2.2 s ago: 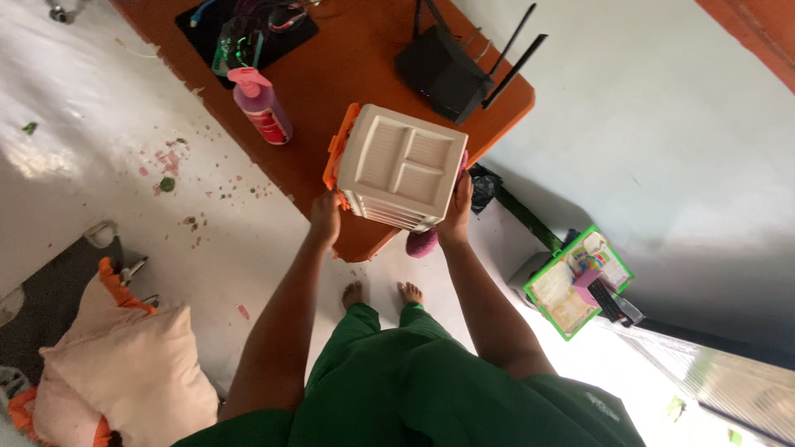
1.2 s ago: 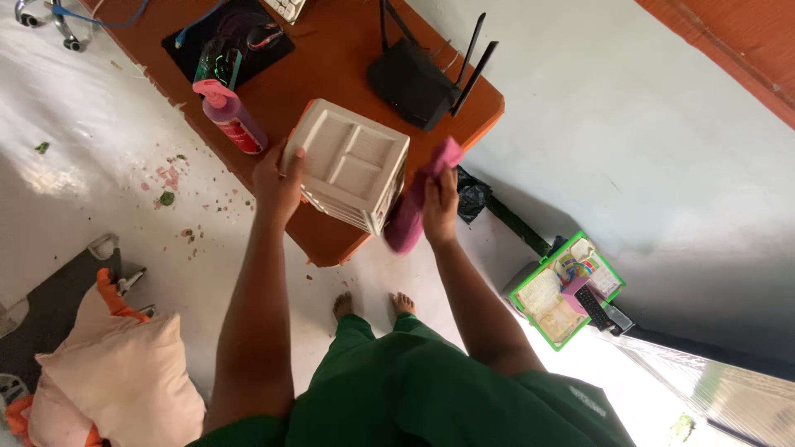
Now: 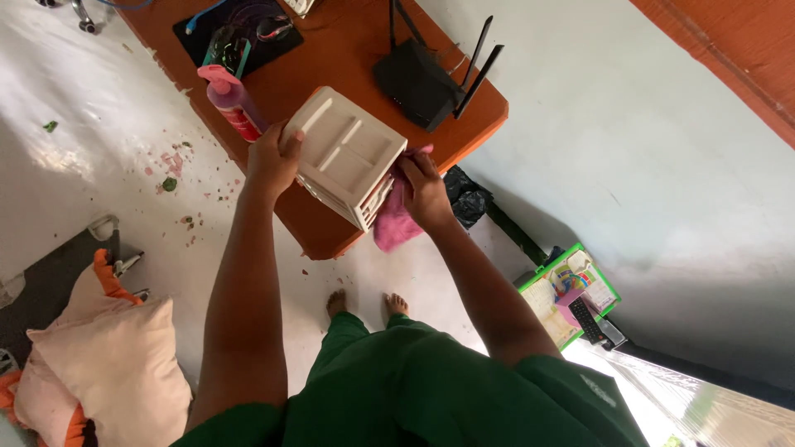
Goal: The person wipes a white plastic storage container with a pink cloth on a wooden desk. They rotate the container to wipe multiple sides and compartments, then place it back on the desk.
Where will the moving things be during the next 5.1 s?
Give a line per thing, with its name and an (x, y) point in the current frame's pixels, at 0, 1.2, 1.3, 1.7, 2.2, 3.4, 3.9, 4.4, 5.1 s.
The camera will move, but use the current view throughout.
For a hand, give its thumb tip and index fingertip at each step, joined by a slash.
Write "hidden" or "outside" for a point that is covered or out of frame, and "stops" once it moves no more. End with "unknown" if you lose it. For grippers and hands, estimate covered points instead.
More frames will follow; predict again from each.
white plastic storage container with orange drawers: (344, 158) (348, 146) (348, 140) (350, 143) (341, 152) (347, 142) stops
pink cloth: (397, 214) (370, 194) (366, 219) (367, 240) (370, 235) (392, 227) (410, 203) (412, 214) (455, 194)
left hand: (300, 132)/(292, 123) (312, 108)/(305, 101) (312, 107)/(308, 102) (295, 104)/(294, 116) (284, 123)/(285, 133) (287, 122)/(301, 117) (386, 187)/(368, 112) (378, 193)/(392, 131) (384, 198)/(389, 136)
right hand: (402, 173)/(394, 157) (360, 204)/(362, 204) (384, 216)/(380, 211) (374, 200)/(384, 188) (380, 184)/(383, 175) (412, 177)/(409, 169) (436, 179)/(441, 169) (446, 163)/(443, 159) (416, 175)/(409, 155)

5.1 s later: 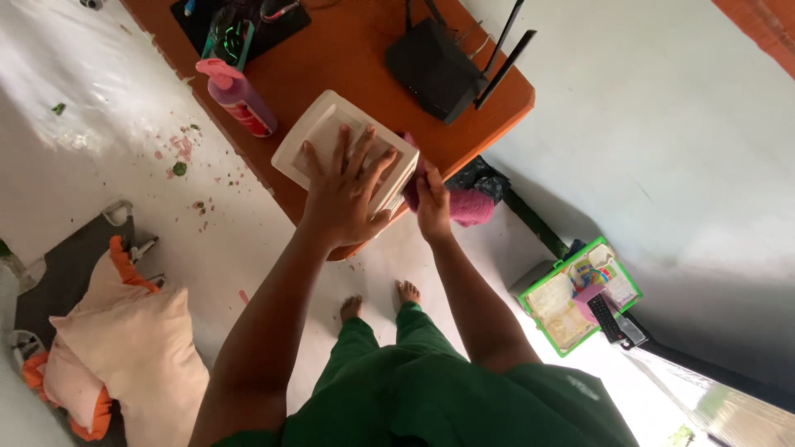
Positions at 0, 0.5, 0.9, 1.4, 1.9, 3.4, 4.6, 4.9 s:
white plastic storage container with orange drawers: (345, 154) (341, 155) (340, 154) (339, 159) (340, 156) (331, 173) (330, 177) (319, 179)
pink cloth: (462, 204) (387, 241) (393, 234) (408, 262) (382, 249) (399, 251) (438, 259) (487, 243)
crumpled white paper: hidden hidden hidden hidden hidden (352, 188) (331, 179) (371, 196)
left hand: (385, 214)/(391, 149) (375, 212)/(388, 147) (380, 209)/(388, 144) (377, 209)/(387, 145) (379, 206)/(387, 144) (354, 181)/(364, 169) (334, 175)/(341, 160) (347, 186)/(366, 178)
right hand: (421, 182)/(414, 161) (393, 200)/(398, 174) (414, 196)/(405, 177) (384, 214)/(406, 188) (393, 203)/(397, 196) (367, 203)/(373, 187) (446, 205)/(443, 204) (388, 221)/(390, 216)

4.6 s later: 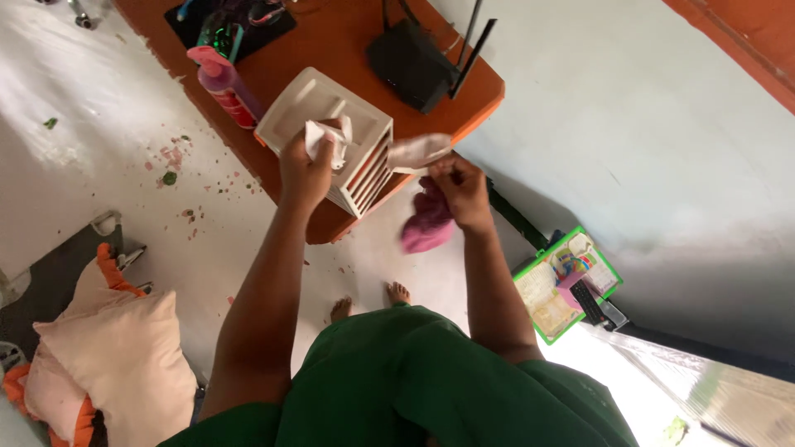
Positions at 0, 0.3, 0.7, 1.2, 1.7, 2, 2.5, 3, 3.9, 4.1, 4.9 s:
white plastic storage container with orange drawers: (325, 139) (316, 139) (328, 129) (348, 110) (352, 116) (353, 116) (353, 115) (350, 112) (379, 115) (377, 116) (369, 114)
pink cloth: (427, 221) (470, 188) (338, 217) (300, 186) (310, 188) (305, 189) (305, 188) (309, 190) (332, 204) stops
crumpled white paper: (327, 140) (364, 151) (242, 101) (294, 114) (309, 96) (329, 100) (330, 96) (314, 102) hidden hidden hidden
left hand: (329, 137)/(336, 125) (341, 144)/(359, 140) (240, 107)/(251, 97) (292, 113)/(300, 113) (299, 95)/(304, 96) (324, 123)/(328, 77) (320, 136)/(324, 134) (295, 91)/(303, 78) (322, 103)/(330, 108) (328, 103)/(337, 99) (307, 117)/(314, 110)
right hand: (433, 169)/(430, 168) (379, 172)/(381, 166) (335, 169)/(343, 136) (319, 144)/(320, 126) (336, 147)/(335, 127) (335, 151)/(334, 127) (332, 145)/(334, 127) (347, 153)/(363, 125) (369, 153)/(384, 147) (366, 155)/(380, 155) (372, 156)/(387, 156)

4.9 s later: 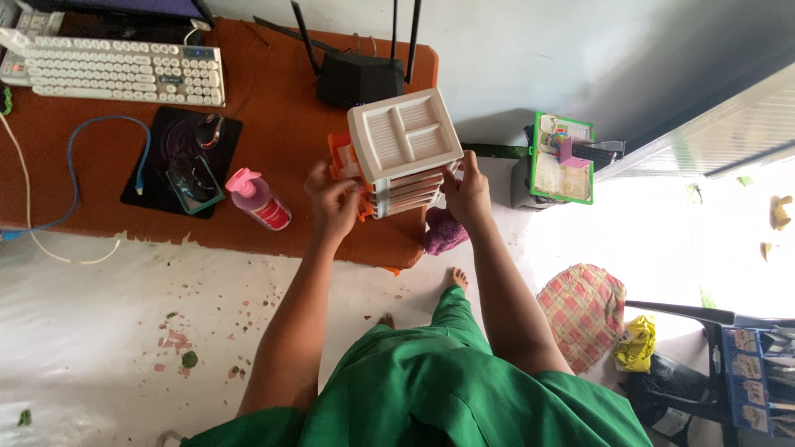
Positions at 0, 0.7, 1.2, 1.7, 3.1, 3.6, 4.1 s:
white plastic storage container with orange drawers: (401, 148) (382, 149) (386, 140) (382, 145) stops
pink cloth: (443, 231) (457, 214) (424, 178) (432, 173) (446, 201) (451, 197) (449, 195)
left hand: (359, 187)/(355, 179) (360, 158)/(320, 129) (400, 145)/(355, 94) (407, 153)/(343, 100) stops
right hand: (445, 169)/(456, 159) (473, 152)/(473, 153) (437, 197)/(425, 189) (421, 201)/(409, 190) (438, 177)/(419, 171) (438, 172)/(428, 173) (447, 165)/(431, 146)

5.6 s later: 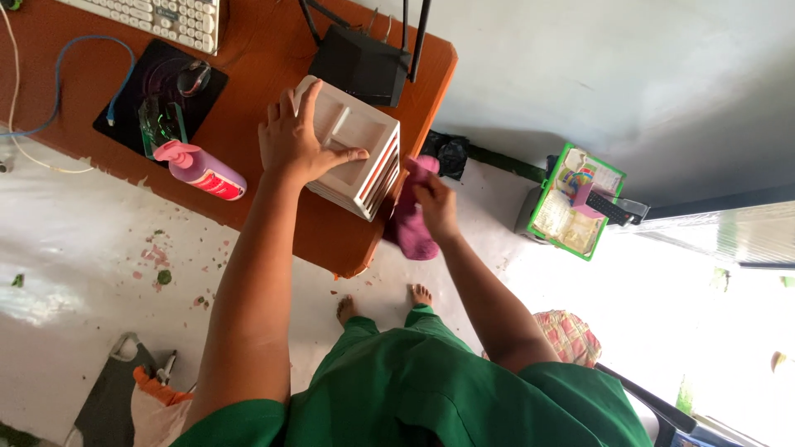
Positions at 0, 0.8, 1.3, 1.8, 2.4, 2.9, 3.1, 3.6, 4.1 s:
pink cloth: (415, 215) (407, 181) (381, 252) (391, 233) (407, 184) (403, 177) (397, 211) (402, 164) (402, 161)
left hand: (366, 161)/(314, 80) (364, 171)/(320, 86) (362, 173)/(317, 88) (363, 180)/(328, 91) (363, 180)/(328, 91) (360, 168)/(321, 76) (361, 166)/(318, 82) (359, 163)/(316, 82) (359, 162)/(311, 82)
right hand: (419, 188)/(413, 174) (390, 201)/(385, 181) (386, 211)/(375, 212) (408, 220)/(392, 212) (386, 207)/(384, 193) (385, 193)/(383, 183) (409, 210)/(403, 197) (387, 192)/(381, 168) (385, 193)/(380, 166)

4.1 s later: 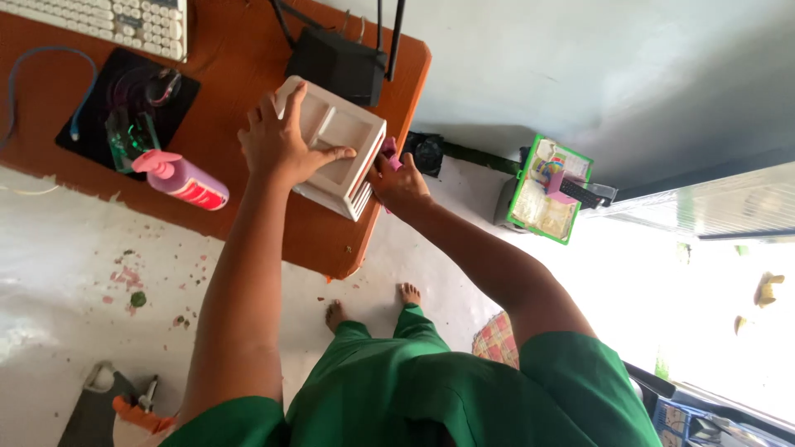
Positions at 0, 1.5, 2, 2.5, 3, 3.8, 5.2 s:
pink cloth: (390, 155) (379, 219) (420, 194) (382, 202) (387, 197) (396, 180) (380, 240)
left hand: (351, 157)/(298, 83) (350, 172)/(312, 91) (358, 209)/(308, 194) (355, 212)/(341, 201) (351, 211)/(340, 195) (353, 215)/(342, 204) (352, 217)/(337, 205)
right hand: (376, 188)/(369, 162) (362, 225)/(358, 208) (383, 205)/(378, 193) (371, 213)/(365, 200) (371, 228)/(367, 215) (389, 210)/(378, 197) (380, 225)/(368, 216)

